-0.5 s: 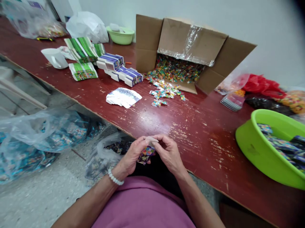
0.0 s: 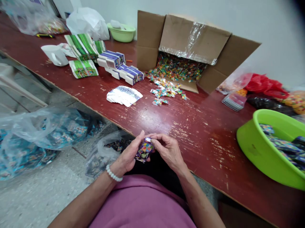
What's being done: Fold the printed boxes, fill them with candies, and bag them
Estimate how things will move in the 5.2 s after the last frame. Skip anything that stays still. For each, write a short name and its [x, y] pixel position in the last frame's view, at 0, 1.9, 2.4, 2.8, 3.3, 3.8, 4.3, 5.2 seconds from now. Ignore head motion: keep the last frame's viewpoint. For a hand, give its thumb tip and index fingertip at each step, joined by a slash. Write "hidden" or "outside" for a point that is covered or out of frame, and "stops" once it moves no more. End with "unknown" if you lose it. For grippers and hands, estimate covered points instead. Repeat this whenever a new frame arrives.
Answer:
clear plastic bag of purple boxes: [108, 153] [113, 149] [109, 152] [99, 157] [82, 152] [98, 158] [102, 161] [102, 155]
left hand: [145, 131]/[156, 136] [134, 148]/[134, 146] [113, 169]/[113, 166] [74, 193]/[75, 198] [51, 194]/[55, 197] [82, 196]/[84, 197] [94, 168]/[95, 168] [133, 103]/[127, 99]
right hand: [152, 140]/[149, 141] [155, 139]/[155, 136] [128, 157]/[128, 152] unknown

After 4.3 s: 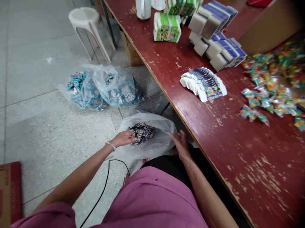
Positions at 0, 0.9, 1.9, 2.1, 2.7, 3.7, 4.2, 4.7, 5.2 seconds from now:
clear plastic bag of purple boxes: [143, 135] [171, 150] stops
purple printed candy box: [214, 91] [211, 85] [224, 167] [222, 160] [219, 157] [207, 164] [210, 164] [206, 165] [204, 150]
colorful wrapped candy: hidden hidden hidden hidden outside outside outside [284, 115] outside
left hand: [136, 138]/[136, 136] [215, 95]/[209, 85] outside/[259, 207] [279, 211]/[249, 191] [255, 179]/[249, 149] [247, 160]/[234, 176] [251, 164]/[238, 156] [241, 172]/[230, 164] [233, 150]/[217, 137]

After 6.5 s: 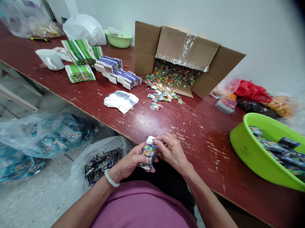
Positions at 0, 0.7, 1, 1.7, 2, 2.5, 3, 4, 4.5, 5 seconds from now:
purple printed candy box: [148, 155] [145, 155] [142, 159] [136, 157] [114, 157] hidden hidden hidden hidden hidden
purple printed candy box: hidden hidden hidden hidden hidden [128, 103] [127, 104] [142, 150] [145, 145] [143, 153]
left hand: [152, 162]/[156, 151] [149, 143]/[154, 147] [143, 138]/[152, 152] [139, 140]/[148, 148] [117, 143]/[121, 148] [105, 142]/[102, 139] [121, 109]/[118, 112] [148, 156]/[149, 158] [148, 146]/[142, 135] [146, 145]/[145, 142]
right hand: [155, 142]/[153, 145] [150, 149]/[149, 144] [150, 148]/[147, 149] [143, 151]/[140, 149] [144, 147]/[143, 139] [155, 137]/[153, 136] [156, 137]/[154, 136] [148, 144]/[147, 132] [151, 138]/[154, 132] [150, 141]/[151, 139]

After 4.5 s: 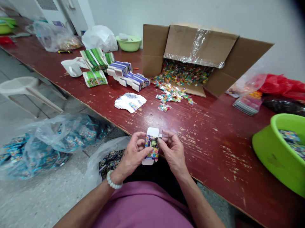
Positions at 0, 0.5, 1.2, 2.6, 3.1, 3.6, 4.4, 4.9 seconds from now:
purple printed candy box: [152, 147] [149, 155] [147, 157] [136, 153] [143, 143] [152, 150] [151, 158] [147, 160]
colorful wrapped candy: [166, 108] [166, 108] [166, 108] [166, 110] [172, 130] [165, 149] hidden hidden
left hand: [155, 148]/[149, 136] [153, 146]/[152, 144] [149, 139]/[157, 152] [143, 149]/[143, 145] [142, 140]/[138, 134] [151, 151]/[151, 143] [155, 144]/[161, 151] [149, 140]/[158, 148]
right hand: [158, 139]/[161, 134] [157, 143]/[158, 141] [153, 145]/[152, 144] [164, 109]/[165, 107] [176, 128]/[176, 128] [170, 144]/[170, 145] [158, 150]/[156, 144] [154, 150]/[154, 152]

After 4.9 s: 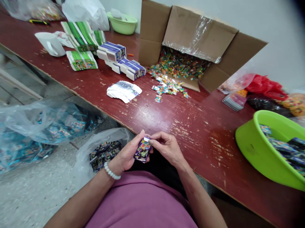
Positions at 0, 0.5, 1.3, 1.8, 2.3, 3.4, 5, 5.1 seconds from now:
purple printed candy box: [143, 150] [135, 149] hidden hidden hidden hidden hidden hidden
purple printed candy box: hidden hidden [132, 91] [132, 98] [145, 143] [148, 143] [142, 147] [142, 146]
left hand: [145, 130]/[153, 138] [141, 133]/[147, 136] [131, 97]/[123, 91] [132, 103]/[129, 96] [150, 149]/[154, 147] [149, 139]/[145, 130] [147, 132]/[154, 132] unknown
right hand: [150, 140]/[150, 142] [141, 145]/[138, 142] [163, 127]/[161, 127] [163, 127]/[161, 128] [154, 127]/[151, 125] [155, 133]/[155, 132] [151, 136]/[149, 139] [151, 136]/[150, 138]

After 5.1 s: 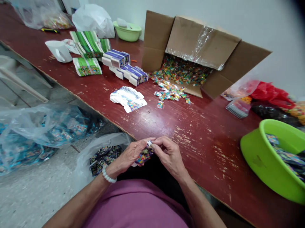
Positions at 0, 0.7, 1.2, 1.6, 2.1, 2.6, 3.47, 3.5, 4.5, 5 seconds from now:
purple printed candy box: [143, 155] [142, 143] [127, 133] [134, 135] [146, 153] [144, 151] [142, 154] [142, 153] hidden hidden
colorful wrapped candy: [160, 104] [160, 104] [158, 112] [151, 135] [151, 139] hidden hidden hidden hidden hidden
purple printed candy box: [136, 105] [136, 105] [136, 105] [136, 105] [136, 105] [136, 105] [136, 105] [136, 105] [136, 105] [140, 116]
right hand: [153, 145]/[152, 147] [151, 130]/[146, 127] [157, 115]/[157, 113] [156, 129]/[157, 128] [155, 135]/[154, 135] [156, 137]/[154, 138] [147, 143]/[147, 144] [147, 143]/[148, 145] [161, 135]/[159, 135] [160, 131]/[162, 127]

